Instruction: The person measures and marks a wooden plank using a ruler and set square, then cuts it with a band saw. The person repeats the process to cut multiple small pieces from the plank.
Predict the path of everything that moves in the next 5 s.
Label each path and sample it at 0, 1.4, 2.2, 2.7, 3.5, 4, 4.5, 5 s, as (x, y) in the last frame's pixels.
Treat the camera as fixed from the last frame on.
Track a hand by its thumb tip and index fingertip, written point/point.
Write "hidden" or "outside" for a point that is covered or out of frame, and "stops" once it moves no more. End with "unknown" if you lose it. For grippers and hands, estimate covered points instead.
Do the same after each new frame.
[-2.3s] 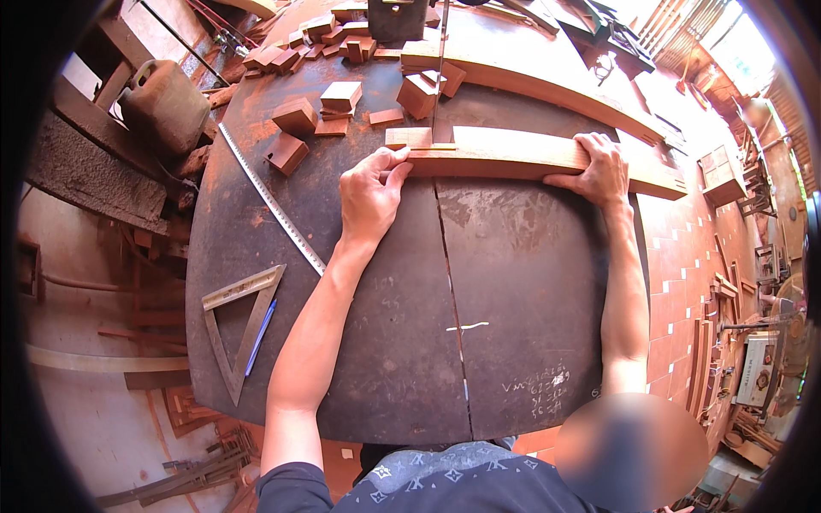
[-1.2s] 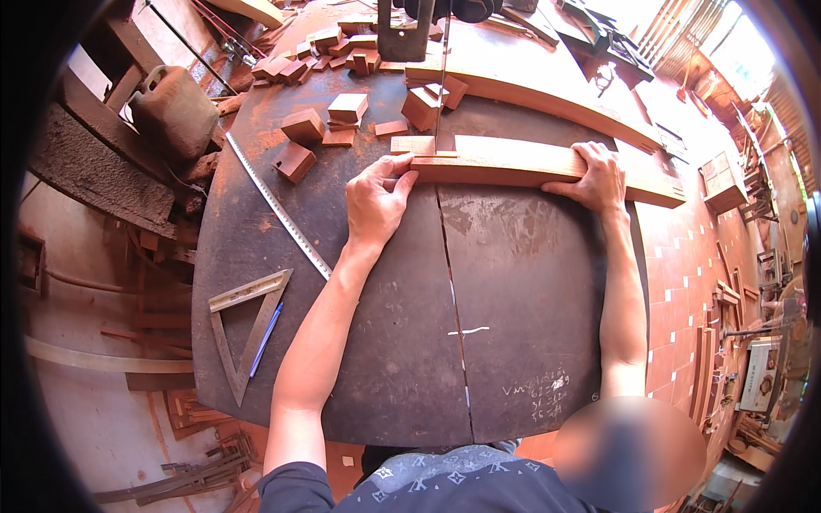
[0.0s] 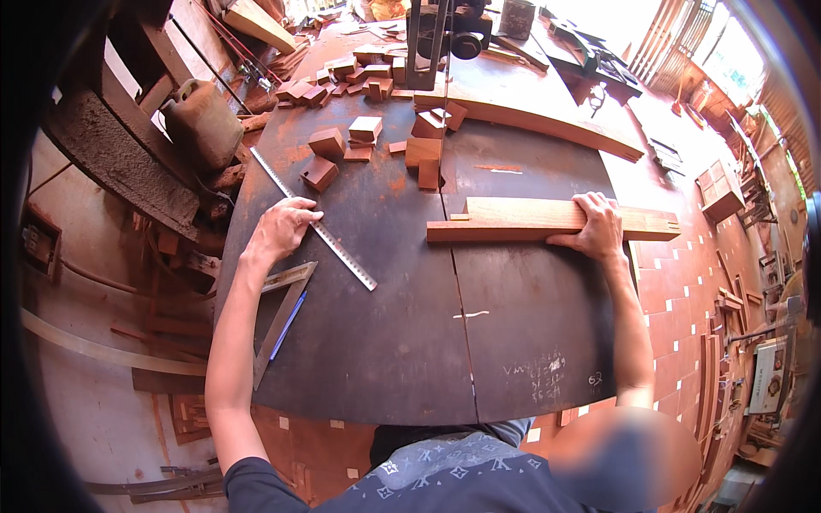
notched wooden plank: (552, 221) (475, 229) (411, 233) (411, 233) (411, 233) (413, 228) (369, 220) (342, 208)
steel ruler: (312, 221) (332, 366) stops
wooden offcut block: (423, 151) (423, 151) (423, 151) (385, 142) stops
thin wooden offcut: (428, 176) (428, 176) (428, 176) (428, 176) (406, 159) stops
left hand: (303, 222)/(322, 211) (406, 255)/(404, 205) (391, 169)/(397, 154) (359, 148)/(361, 143) (389, 165)/(388, 163) (391, 258)/(381, 207) (319, 243)/(315, 202) (299, 232)/(291, 195)
right hand: (548, 240)/(576, 203) (458, 254)/(494, 210) (612, 232)/(611, 234) (601, 233)/(600, 233) (582, 244)/(582, 235) (572, 255)/(575, 256) (511, 244)/(513, 238) (477, 232)/(479, 228)

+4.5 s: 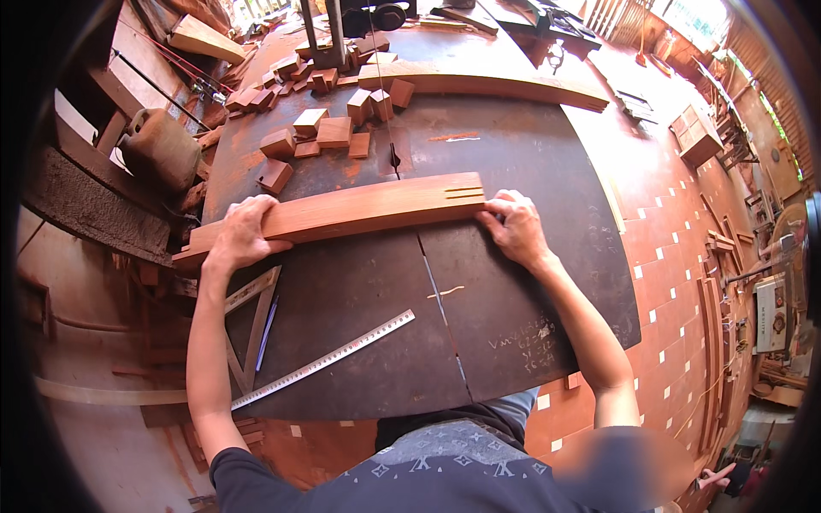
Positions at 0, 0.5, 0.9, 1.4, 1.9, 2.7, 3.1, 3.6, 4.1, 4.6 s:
notched wooden plank: (336, 214) (307, 207) (307, 207) (307, 197) stops
left hand: (285, 247)/(274, 206) (265, 239)/(251, 204) (271, 233)/(254, 203) (272, 224)/(255, 193) stops
right hand: (480, 215)/(481, 208) (442, 207)/(444, 203) (439, 204)/(439, 200) (438, 192)/(440, 189) (438, 188)/(440, 186) unknown

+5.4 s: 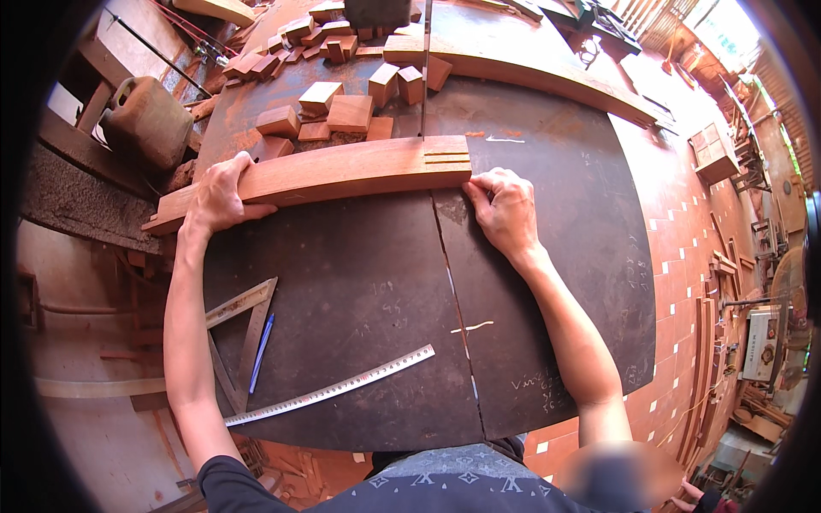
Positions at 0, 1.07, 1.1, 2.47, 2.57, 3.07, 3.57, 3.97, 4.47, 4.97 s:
notched wooden plank: (313, 174) (315, 172) (315, 173) (312, 165) (312, 165) (312, 164) (310, 161) (296, 169) stops
right hand: (467, 186)/(470, 182) (465, 183)/(469, 179) (465, 184)/(469, 180) (464, 173)/(467, 170) (464, 173)/(467, 170) (462, 172)/(466, 170) (462, 171)/(467, 169) (445, 179)/(450, 176) (443, 174)/(448, 169) (443, 171)/(448, 168)

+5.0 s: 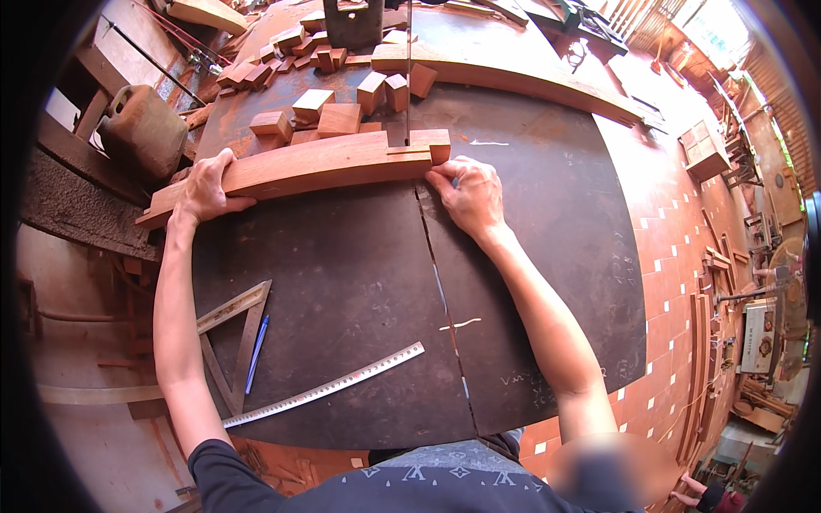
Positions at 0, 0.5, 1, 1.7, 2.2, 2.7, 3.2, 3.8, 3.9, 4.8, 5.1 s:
notched wooden plank: (285, 171) (286, 170) (287, 168) (286, 165) (282, 164) (274, 195) (287, 209) (287, 215) (292, 218) (551, 359) (599, 345)
wooden offcut block: (431, 142) (431, 142) (431, 142) (431, 142) (431, 142) (431, 142) (428, 140) (425, 97) stops
thin wooden offcut: hidden hidden hidden hidden hidden (417, 153) (419, 151) (396, 122) stops
left hand: (248, 201)/(230, 168) (250, 200)/(231, 166) (250, 197)/(232, 164) (248, 195)/(233, 161) (251, 194)/(233, 162) (245, 226)/(227, 193) (260, 239)/(240, 205) (258, 245)/(237, 209) (262, 249)/(240, 215) (526, 361)/(539, 317) (584, 357)/(627, 345)
right hand: (430, 175)/(435, 172) (431, 174)/(435, 171) (431, 173)/(437, 170) (430, 170)/(436, 169) (429, 169)/(437, 171) (450, 215)/(456, 205) (428, 155)/(429, 112) (448, 132)/(458, 124) (430, 205)/(442, 174) (580, 408)/(621, 382) (548, 425)/(576, 420)

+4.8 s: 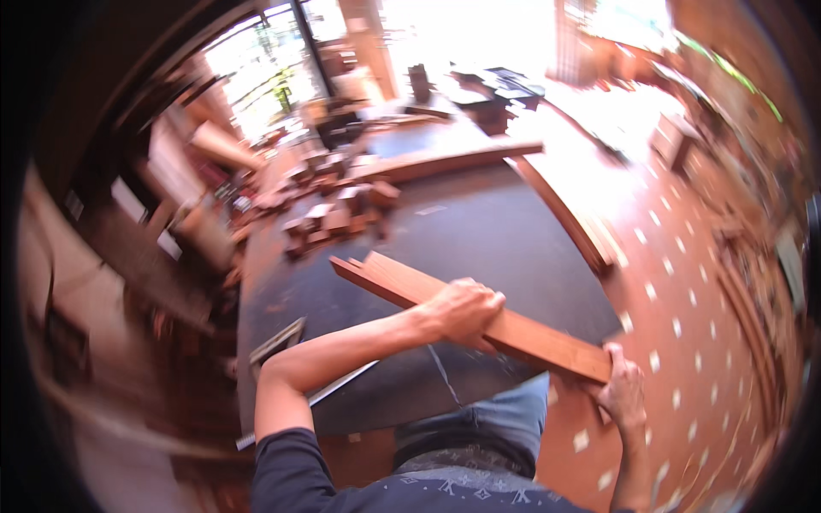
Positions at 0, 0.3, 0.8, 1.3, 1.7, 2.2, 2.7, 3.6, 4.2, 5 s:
notched wooden plank: (481, 321) (552, 316) (608, 426) (601, 442) (577, 451) (584, 430) (584, 430) (584, 430) (584, 430) hidden
slotted wooden plank: (449, 159) (449, 159) (449, 159) (449, 159) (449, 159) (449, 159) (449, 159) (471, 144) (527, 240) (442, 285)
left hand: (486, 344)/(479, 306) (536, 326)/(569, 301) (565, 334)/(589, 311) (558, 336)/(582, 312) (564, 333)/(588, 310) (561, 366)/(584, 337) (433, 408)/(423, 376) (423, 412)/(410, 396) (423, 406)/(414, 389) (323, 407)/(311, 394)
right hand: (571, 380)/(603, 343) (554, 411)/(591, 404) (558, 450)/(551, 464) (579, 452)/(574, 454) (535, 484)/(532, 484) (652, 377)/(651, 375) (508, 189)/(510, 176) (472, 158)/(471, 132) (567, 260)/(554, 236) (478, 275)/(460, 255)

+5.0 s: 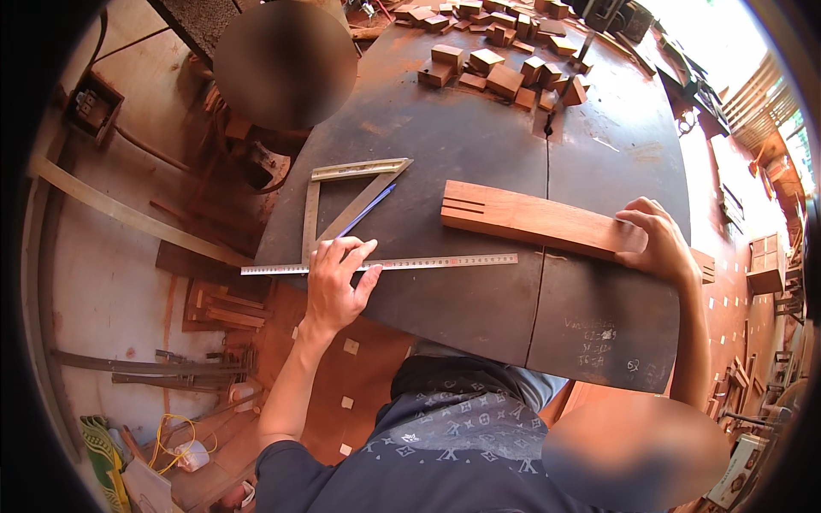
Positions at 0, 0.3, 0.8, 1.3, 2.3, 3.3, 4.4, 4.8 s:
steel ruler: (380, 265) (365, 266) (360, 273) (373, 229) (390, 185) (378, 186) (366, 187) (366, 187)
blue pen: (366, 212) (366, 212) (361, 228) (510, 213) (532, 214) (545, 200) (515, 196) (514, 197)
left hand: (379, 267)/(374, 246) (378, 265)/(379, 260) (375, 274)/(378, 270) (384, 225)/(383, 224) (437, 193)/(433, 189) stops
right hand: (623, 253)/(623, 220) (463, 256)/(457, 238) (381, 223)/(384, 218) (503, 209)/(493, 185) (506, 206)/(510, 205) (508, 193)/(503, 193) (483, 195)/(482, 199) (483, 196)/(482, 198)

